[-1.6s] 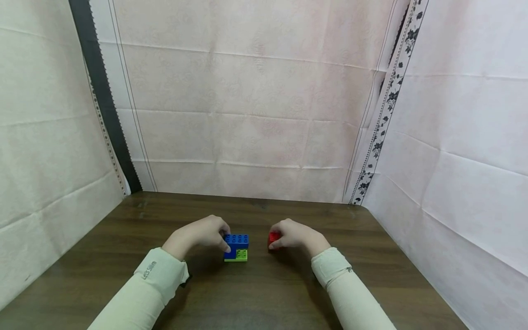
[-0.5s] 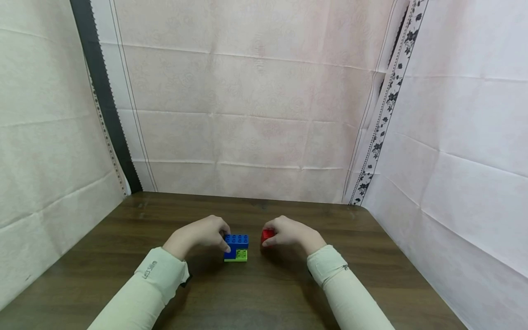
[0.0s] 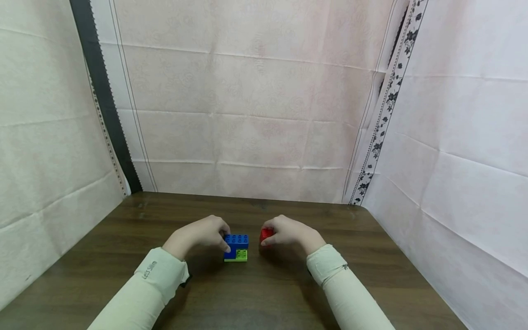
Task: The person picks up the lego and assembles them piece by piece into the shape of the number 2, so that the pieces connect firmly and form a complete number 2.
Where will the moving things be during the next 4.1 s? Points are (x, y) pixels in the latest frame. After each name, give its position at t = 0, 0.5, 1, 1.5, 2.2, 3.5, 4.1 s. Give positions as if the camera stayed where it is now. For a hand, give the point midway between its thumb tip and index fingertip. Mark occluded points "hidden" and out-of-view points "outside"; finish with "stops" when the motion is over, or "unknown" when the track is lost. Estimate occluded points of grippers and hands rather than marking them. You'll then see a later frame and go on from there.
red lego brick: (266, 236) (263, 234) (261, 233) (258, 228) (248, 227) (244, 230) (244, 230)
right hand: (260, 240) (256, 239) (254, 237) (250, 234) (241, 234) (236, 236) (236, 236)

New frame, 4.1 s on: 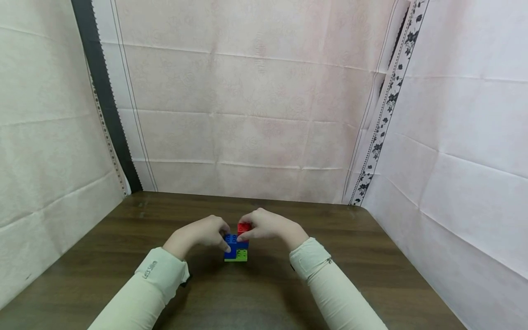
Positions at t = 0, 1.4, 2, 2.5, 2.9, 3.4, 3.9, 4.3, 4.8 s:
right hand: (237, 236) (237, 237) (237, 238) (236, 238) (237, 238) (237, 237) (236, 238) (240, 236) (251, 234)

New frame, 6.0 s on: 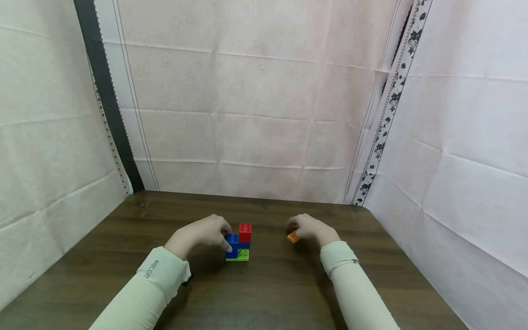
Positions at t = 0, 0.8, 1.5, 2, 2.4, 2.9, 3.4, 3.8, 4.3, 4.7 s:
flat orange lego piece: (295, 237) (291, 232) (290, 231) (289, 231) (288, 231) (287, 230) (281, 225) (271, 222) (262, 218) (255, 217)
right hand: (291, 232) (291, 233) (289, 233) (288, 233) (287, 233) (286, 232) (280, 229) (270, 225) (260, 223) (254, 221)

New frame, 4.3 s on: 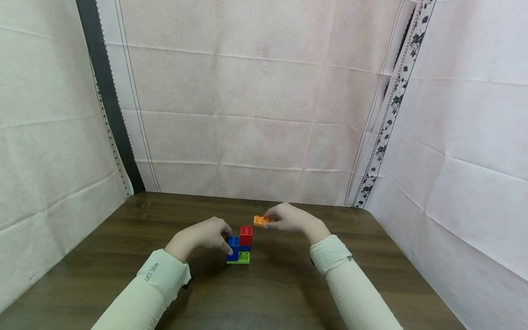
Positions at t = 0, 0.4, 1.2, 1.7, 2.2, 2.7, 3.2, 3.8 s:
flat orange lego piece: (263, 221) (257, 219) (243, 225) (240, 227) stops
right hand: (261, 225) (256, 223) (243, 229) (240, 230) stops

